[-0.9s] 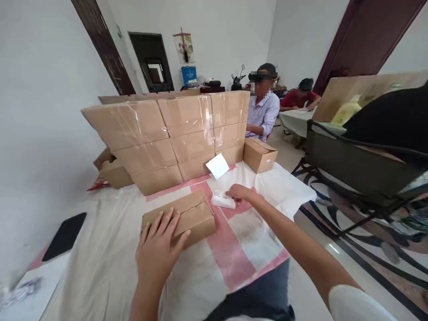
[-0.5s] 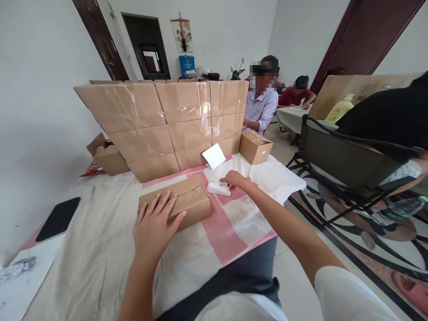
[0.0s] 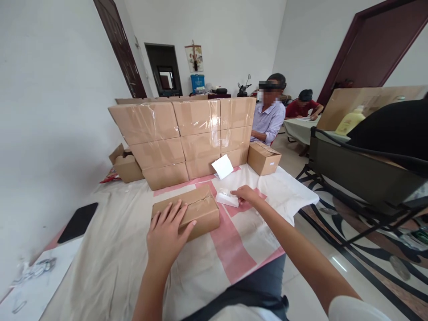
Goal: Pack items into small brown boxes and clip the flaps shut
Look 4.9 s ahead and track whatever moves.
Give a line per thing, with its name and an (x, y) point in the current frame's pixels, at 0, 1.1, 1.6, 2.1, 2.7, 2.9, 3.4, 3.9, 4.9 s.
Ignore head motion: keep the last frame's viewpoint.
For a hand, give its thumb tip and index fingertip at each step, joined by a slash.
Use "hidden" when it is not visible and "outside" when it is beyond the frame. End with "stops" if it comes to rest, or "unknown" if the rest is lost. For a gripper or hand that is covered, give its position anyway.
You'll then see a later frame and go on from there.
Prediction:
left hand: (192, 219)/(186, 204) (191, 219)/(186, 204) (192, 218)/(186, 204) (191, 218)/(187, 204) (191, 219)/(186, 203) (191, 219)/(187, 203) (191, 218)/(186, 204) (191, 218)/(186, 204) (183, 217)/(187, 216)

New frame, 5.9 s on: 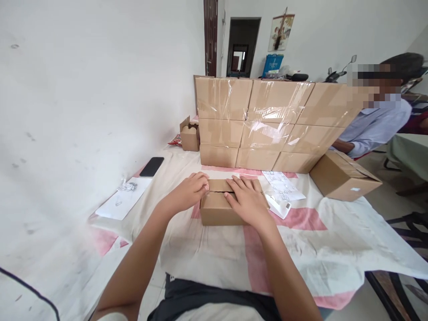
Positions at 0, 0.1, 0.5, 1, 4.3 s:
left hand: (208, 184)/(205, 194) (209, 188)/(206, 194) (210, 192)/(206, 193) (209, 193)/(209, 186) (205, 177)/(204, 180)
right hand: (227, 192)/(227, 180) (227, 192)/(227, 181) (226, 192)/(227, 181) (226, 193)/(228, 181) (287, 199)/(284, 194)

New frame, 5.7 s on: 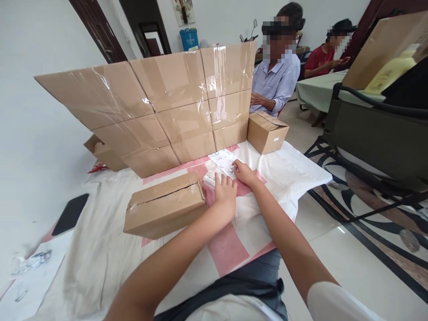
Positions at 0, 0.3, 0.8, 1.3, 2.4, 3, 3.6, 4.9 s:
white tape dispenser: (212, 179) (214, 178) (212, 176) hidden (258, 163) stops
right hand: (235, 169)/(231, 166) (235, 170)/(231, 167) (236, 171)/(231, 165) (288, 156)/(288, 153) (238, 167)/(233, 167) (236, 170)/(234, 171) (237, 170)/(235, 171) (236, 168)/(236, 169)

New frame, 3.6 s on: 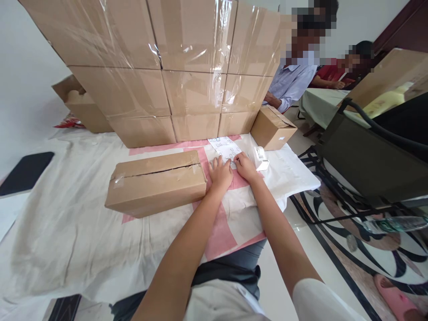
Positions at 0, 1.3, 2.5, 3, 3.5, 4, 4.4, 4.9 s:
small brown cardboard box: (158, 183) (158, 183) (158, 183) (169, 182) (168, 184) (170, 180) (174, 180) (175, 180)
small white sticker label: (233, 164) (236, 161) (240, 152) (211, 153) (206, 158) (202, 174) (201, 175) (201, 178)
left hand: (229, 167)/(230, 160) (232, 165)/(231, 159) (213, 191)/(218, 183) (161, 171)/(160, 159) stops
right hand: (236, 160)/(234, 162) (237, 158)/(237, 159) (240, 151)/(240, 158) (217, 146)/(214, 156) (208, 153)/(209, 161) (201, 175)/(203, 175) (200, 178)/(202, 177) (200, 180)/(202, 180)

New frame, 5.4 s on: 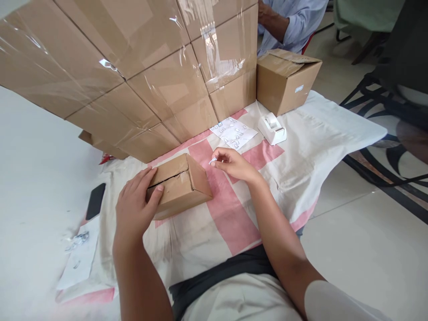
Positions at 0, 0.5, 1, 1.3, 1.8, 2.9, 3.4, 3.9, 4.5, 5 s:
small brown cardboard box: (175, 185) (172, 196) stops
small white sticker label: (213, 162) (207, 187) (204, 199) (203, 201) (202, 199) (203, 196) stops
left hand: (160, 184)/(159, 168) (154, 192)/(155, 176) (155, 191)/(156, 175) stops
right hand: (210, 165)/(213, 166) (206, 191)/(208, 189) (200, 202)/(205, 199) (198, 204)/(204, 200) (198, 203)/(204, 199) (199, 201)/(205, 199) (200, 198)/(205, 199) (201, 199)/(205, 199) (200, 199)/(205, 199) (199, 199)/(206, 193)

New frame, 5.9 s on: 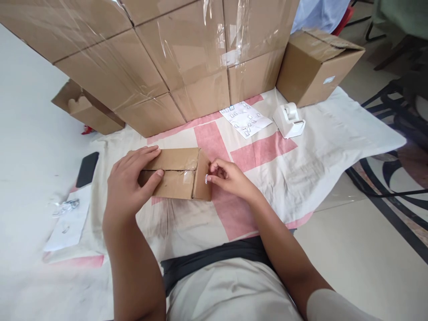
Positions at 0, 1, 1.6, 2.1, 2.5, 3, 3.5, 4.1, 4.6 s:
small brown cardboard box: (175, 173) (176, 172) (172, 174) (169, 181) (339, 155) (393, 125) (407, 110) (396, 124) (335, 72)
left hand: (160, 169)/(161, 152) (161, 168)/(161, 151) (157, 168)/(159, 152) (139, 178)/(139, 166) (177, 174)/(179, 166) (193, 184)/(196, 177) stops
right hand: (207, 178)/(213, 175) (209, 174)/(209, 160) (198, 203)/(203, 149) (203, 220)/(222, 157) (393, 207)/outside (406, 150)/outside outside (383, 149)/outside (321, 99)/(359, 83)

